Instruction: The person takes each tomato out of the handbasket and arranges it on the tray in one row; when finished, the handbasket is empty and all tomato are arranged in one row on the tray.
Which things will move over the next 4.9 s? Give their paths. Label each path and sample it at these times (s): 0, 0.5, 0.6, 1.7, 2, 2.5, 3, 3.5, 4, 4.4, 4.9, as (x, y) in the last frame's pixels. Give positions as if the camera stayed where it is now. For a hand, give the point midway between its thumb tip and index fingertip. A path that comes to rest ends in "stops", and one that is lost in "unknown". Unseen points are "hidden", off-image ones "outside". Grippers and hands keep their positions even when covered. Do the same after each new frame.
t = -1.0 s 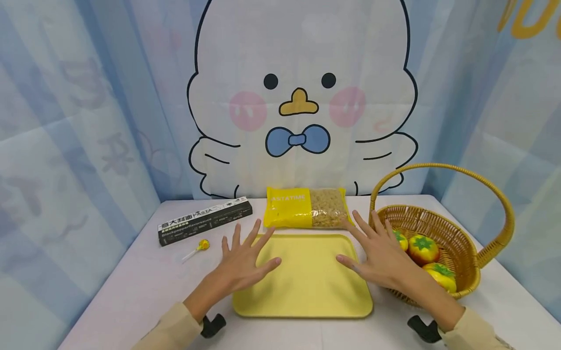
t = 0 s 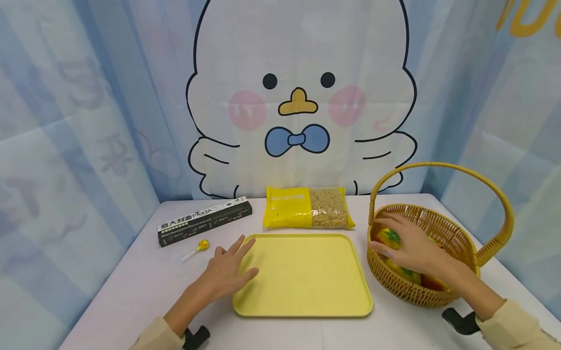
yellow-red tomato: (390, 240) (392, 240) (391, 239) (390, 240) (390, 240) (390, 240) (392, 235) (389, 232) (383, 229) (371, 228) (354, 227)
left hand: (257, 253) (253, 258) (253, 260) (249, 266) stops
right hand: (372, 232) (380, 231) (381, 230) (383, 237) (384, 236) (384, 236) (385, 230) (382, 228) (375, 225) (363, 223) (348, 224)

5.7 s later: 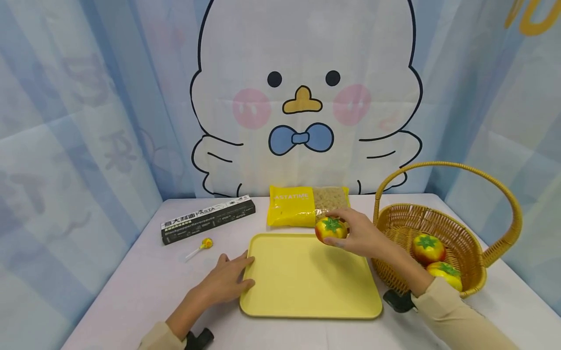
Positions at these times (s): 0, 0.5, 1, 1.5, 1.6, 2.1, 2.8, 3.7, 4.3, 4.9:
yellow-red tomato: (331, 230) (315, 235) (300, 239) (287, 239) (284, 239) (274, 239) (262, 238) stops
right hand: (326, 227) (311, 232) (297, 236) (283, 237) (280, 237) (271, 236) (260, 235) (258, 234) (261, 233) (275, 231)

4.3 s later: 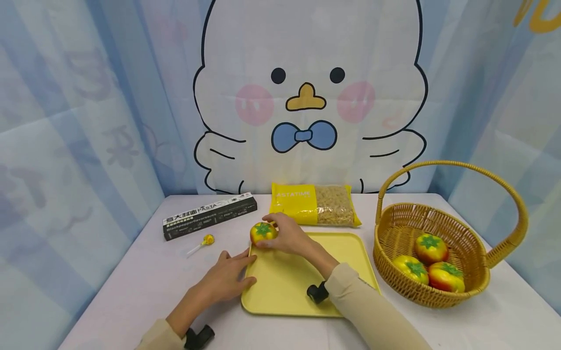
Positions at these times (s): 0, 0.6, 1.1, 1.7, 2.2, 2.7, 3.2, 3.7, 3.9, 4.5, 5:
right hand: (262, 231) (277, 229) (300, 228) (337, 233) (366, 232) (390, 232) (413, 232) (421, 234) (421, 236) (422, 240) (422, 243)

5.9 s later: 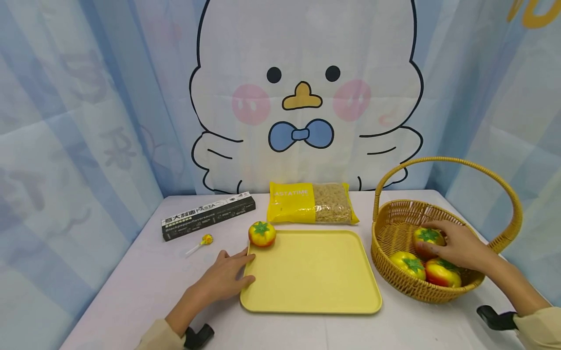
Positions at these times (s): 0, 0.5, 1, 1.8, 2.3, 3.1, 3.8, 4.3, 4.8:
yellow-red tomato: (429, 242) (425, 236) (415, 232) (396, 228) (387, 226) (363, 224) (338, 228) (321, 230) (303, 232)
right hand: (420, 236) (415, 229) (406, 226) (389, 222) (380, 219) (358, 217) (332, 221) (316, 224) (299, 226)

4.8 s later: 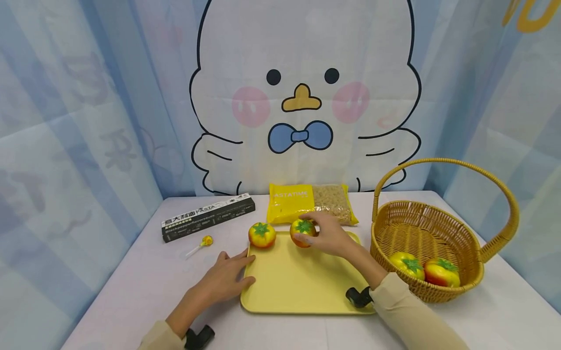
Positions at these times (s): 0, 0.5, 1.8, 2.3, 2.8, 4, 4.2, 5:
yellow-red tomato: (303, 232) (292, 235) stops
right hand: (299, 227) (288, 228) (284, 228) (291, 227) (315, 227) (386, 243) (394, 249) (404, 261)

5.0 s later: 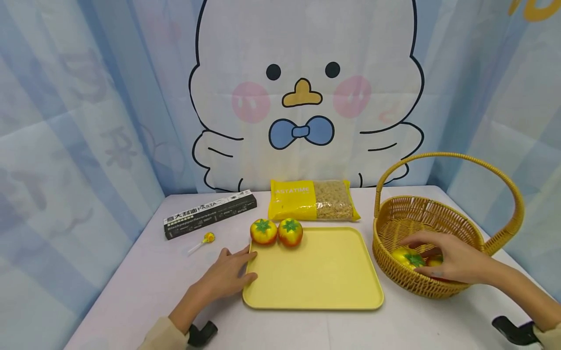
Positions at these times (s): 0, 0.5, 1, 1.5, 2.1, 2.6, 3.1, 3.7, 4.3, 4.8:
yellow-red tomato: (408, 262) (408, 262) (409, 263) (409, 263) (409, 258) (407, 251) (404, 241) (397, 234) (385, 228) (373, 227)
right hand: (406, 257) (406, 258) (406, 262) (405, 261) (403, 255) (403, 247) (399, 236) (392, 228) (381, 222) (369, 221)

